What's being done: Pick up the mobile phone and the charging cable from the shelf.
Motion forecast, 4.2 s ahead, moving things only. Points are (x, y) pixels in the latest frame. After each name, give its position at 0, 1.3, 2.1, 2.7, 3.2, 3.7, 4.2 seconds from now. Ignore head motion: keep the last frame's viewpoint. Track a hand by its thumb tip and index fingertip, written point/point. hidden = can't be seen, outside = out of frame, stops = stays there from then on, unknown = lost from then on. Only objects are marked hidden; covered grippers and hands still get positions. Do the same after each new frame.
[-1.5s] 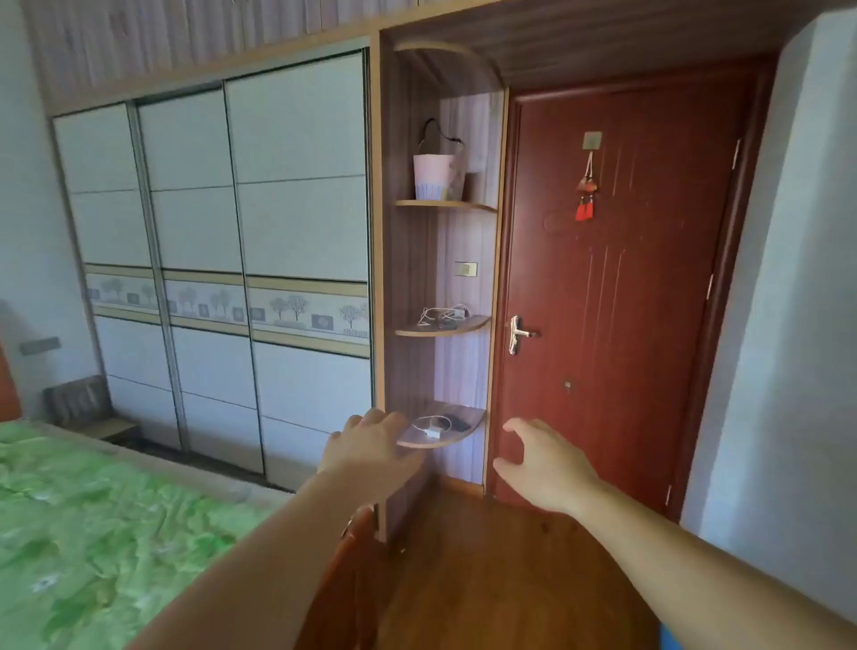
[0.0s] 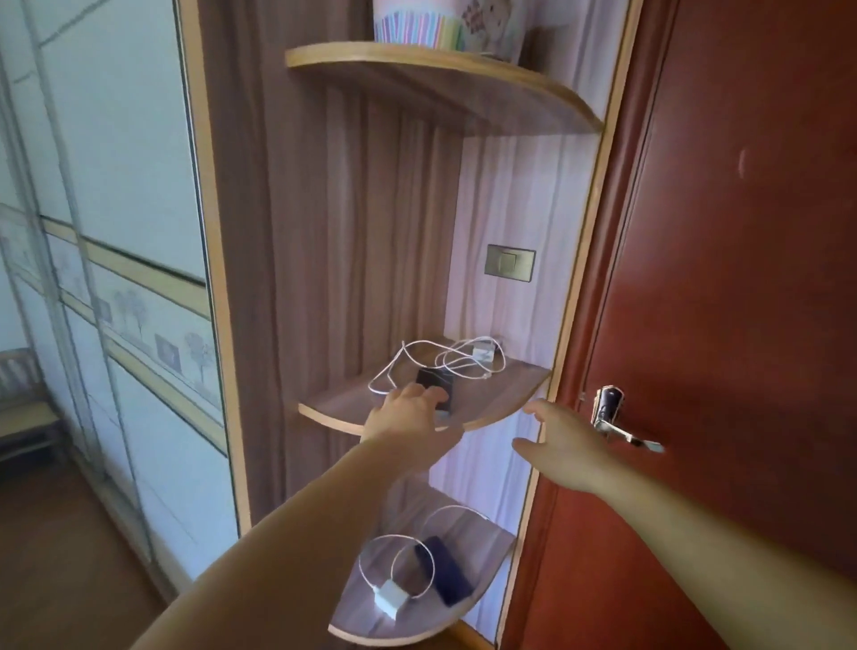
dark phone with purple-tinted screen: (443, 570) (443, 570) (443, 570) (440, 566) (441, 550) (449, 535) (408, 511)
white charger with looped cable: (394, 592) (394, 592) (394, 592) (394, 592) (393, 577) (412, 575) (399, 544)
white charger with tangled cable: (449, 359) (480, 336) (474, 361) stops
left hand: (458, 424)/(446, 394) (447, 352)/(423, 346) (439, 550)/(418, 546) (425, 585)/(412, 577) (412, 583)/(377, 580) (413, 578)/(389, 575) (413, 534)/(392, 529)
right hand: (511, 438)/(520, 408) (445, 349)/(434, 332) (469, 516)/(466, 513) (440, 585)/(452, 556) (456, 577)/(449, 526) (466, 559)/(454, 511) (434, 526)/(411, 501)

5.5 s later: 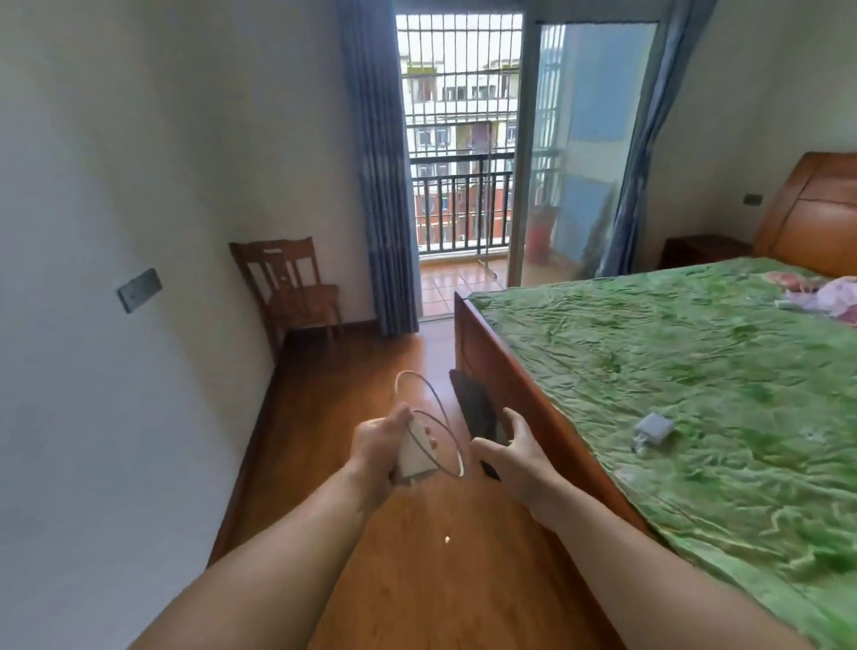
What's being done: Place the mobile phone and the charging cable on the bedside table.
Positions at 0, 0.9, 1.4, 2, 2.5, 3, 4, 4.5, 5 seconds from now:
dark phone with purple-tinted screen: (477, 415) (366, 251) (375, 219) (406, 199) (442, 189) (483, 180) (590, 175) (649, 178) (703, 184)
white charger with looped cable: (420, 442) (334, 266) (355, 226) (388, 206) (422, 193) (468, 185) (575, 176) (631, 179) (683, 182)
left hand: (412, 403)/(417, 419) (340, 254)/(341, 258) (361, 218)/(358, 218) (393, 199)/(393, 199) (428, 190)/(429, 188) (477, 181)/(477, 181) (583, 176)/(584, 175) (638, 180)/(640, 178) (690, 184)/(691, 182)
right hand: (468, 446)/(497, 400) (358, 255)/(375, 251) (369, 222)/(375, 224) (401, 203)/(415, 204) (438, 194)/(454, 198) (480, 183)/(493, 191) (586, 181)/(602, 184) (643, 184)/(660, 190) (696, 191)/(714, 193)

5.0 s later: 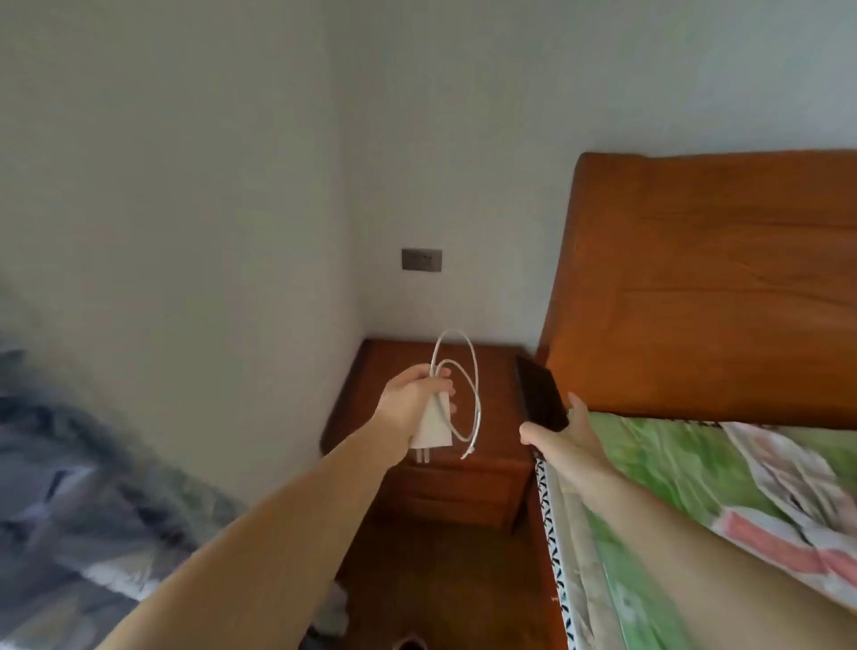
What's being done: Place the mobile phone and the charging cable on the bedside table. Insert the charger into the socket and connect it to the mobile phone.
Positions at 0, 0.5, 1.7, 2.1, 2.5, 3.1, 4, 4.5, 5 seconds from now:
dark phone with purple-tinted screen: (540, 401) (487, 365) (474, 395) stops
white charger with looped cable: (437, 415) (416, 346) (403, 395) (400, 384) (412, 347) (425, 337) (478, 278) (437, 268) (420, 261)
left hand: (450, 393)/(450, 382) (423, 341)/(424, 338) (407, 390)/(406, 385) (408, 381)/(406, 374) (420, 339)/(418, 341) (420, 338)/(423, 342) (394, 373)/(391, 360) (403, 327)/(409, 327) (418, 271)/(427, 276)
right hand: (518, 433)/(555, 393) (474, 383)/(502, 357) (459, 415)/(483, 391) (457, 408)/(484, 393) (429, 322)/(432, 305) (416, 342)/(426, 337) (478, 284)/(479, 286) (432, 275)/(433, 279) (426, 267)/(418, 269)

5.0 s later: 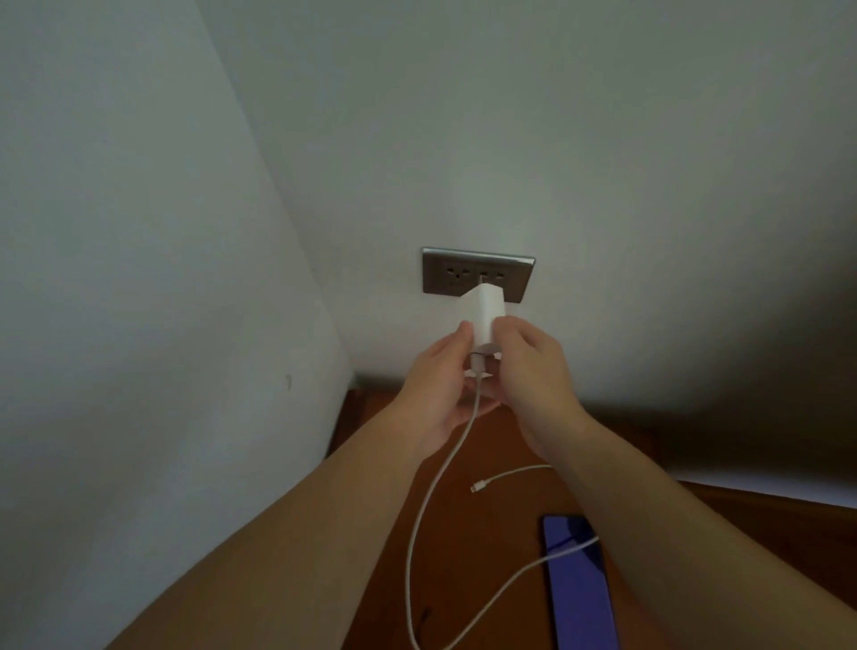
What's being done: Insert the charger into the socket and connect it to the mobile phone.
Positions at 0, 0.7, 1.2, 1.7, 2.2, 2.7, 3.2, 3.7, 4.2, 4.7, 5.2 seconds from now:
dark phone with purple-tinted screen: (578, 586) (578, 586) (578, 586) (578, 586) (578, 586) (578, 586) (578, 586) (578, 586) (572, 565) (586, 556) (582, 550)
white charger with looped cable: (482, 322) (489, 304) (489, 301) (491, 294) (494, 324) (396, 502) (428, 616) outside outside (564, 626) outside
left hand: (469, 327)/(493, 336) (489, 316)/(507, 325) (485, 325)/(511, 339) (473, 306)/(505, 333) (518, 465)/(523, 435) (488, 567)/(495, 547) (564, 634)/(562, 597) outside (559, 629)/(629, 619) (588, 640)/(652, 596) (592, 638)/(654, 595)
right hand: (492, 321)/(469, 321) (483, 306)/(481, 324) (477, 302)/(480, 326) (468, 284)/(475, 321) (515, 450)/(511, 463) (489, 496)/(490, 485) (616, 459)/(616, 456) (634, 601)/(643, 632) outside outside (641, 649)/(643, 640)

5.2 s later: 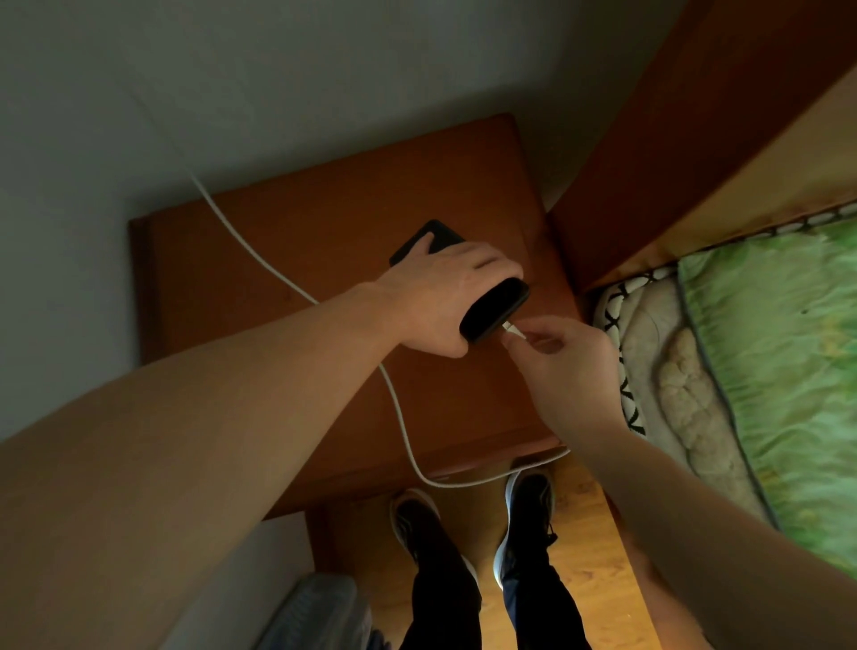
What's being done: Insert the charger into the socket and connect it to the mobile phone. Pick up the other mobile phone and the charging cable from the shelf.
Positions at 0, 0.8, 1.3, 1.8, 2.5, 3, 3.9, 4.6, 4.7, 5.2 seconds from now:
dark phone with purple-tinted screen: (459, 279) (457, 286) (453, 290) (452, 291) (447, 313) (447, 313) hidden hidden hidden hidden
white charger with looped cable: (386, 375) (399, 381) (403, 384) (410, 388) (304, 292) (304, 292) hidden hidden hidden hidden
left hand: (463, 345)/(519, 274) (460, 348)/(518, 288) (454, 348)/(514, 294) (452, 350)/(513, 300) (456, 349)/(475, 292) unknown
right hand: (507, 328)/(511, 320) (497, 338)/(508, 344) (488, 351)/(504, 349) (495, 364)/(503, 358) (565, 373)/(578, 350) unknown

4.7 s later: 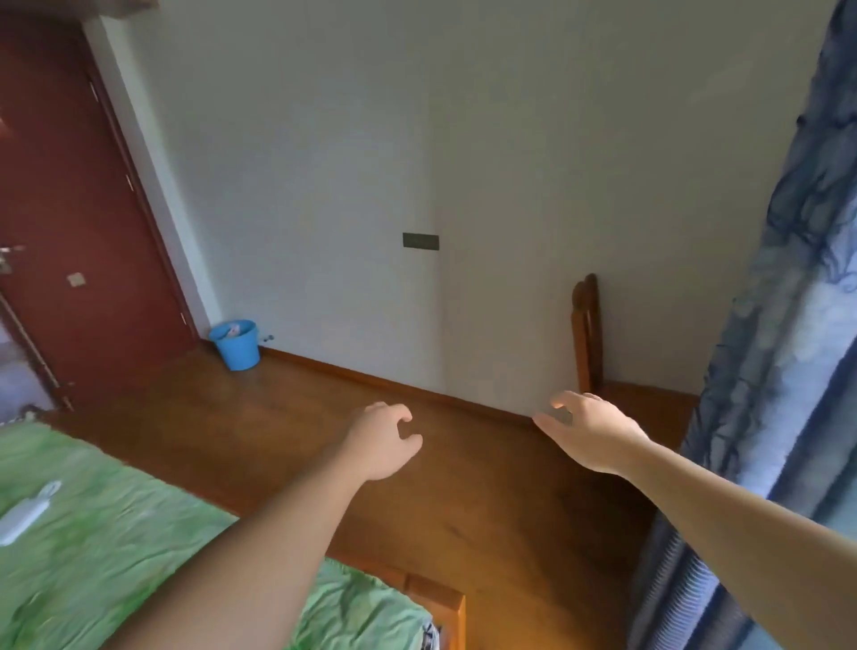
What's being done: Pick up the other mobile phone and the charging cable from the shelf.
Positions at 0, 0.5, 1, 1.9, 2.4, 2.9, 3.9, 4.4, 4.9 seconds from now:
left hand: (421, 429)/(412, 411) (421, 313)/(408, 306) (362, 276)/(351, 279) (265, 244)/(251, 246) (167, 247)/(153, 250) (72, 243)/(58, 246) outside outside outside
right hand: (533, 408)/(551, 396) (467, 288)/(469, 283) (388, 256)/(388, 256) (274, 229)/(267, 231) (177, 237)/(170, 238) (75, 229)/(70, 230) outside outside outside

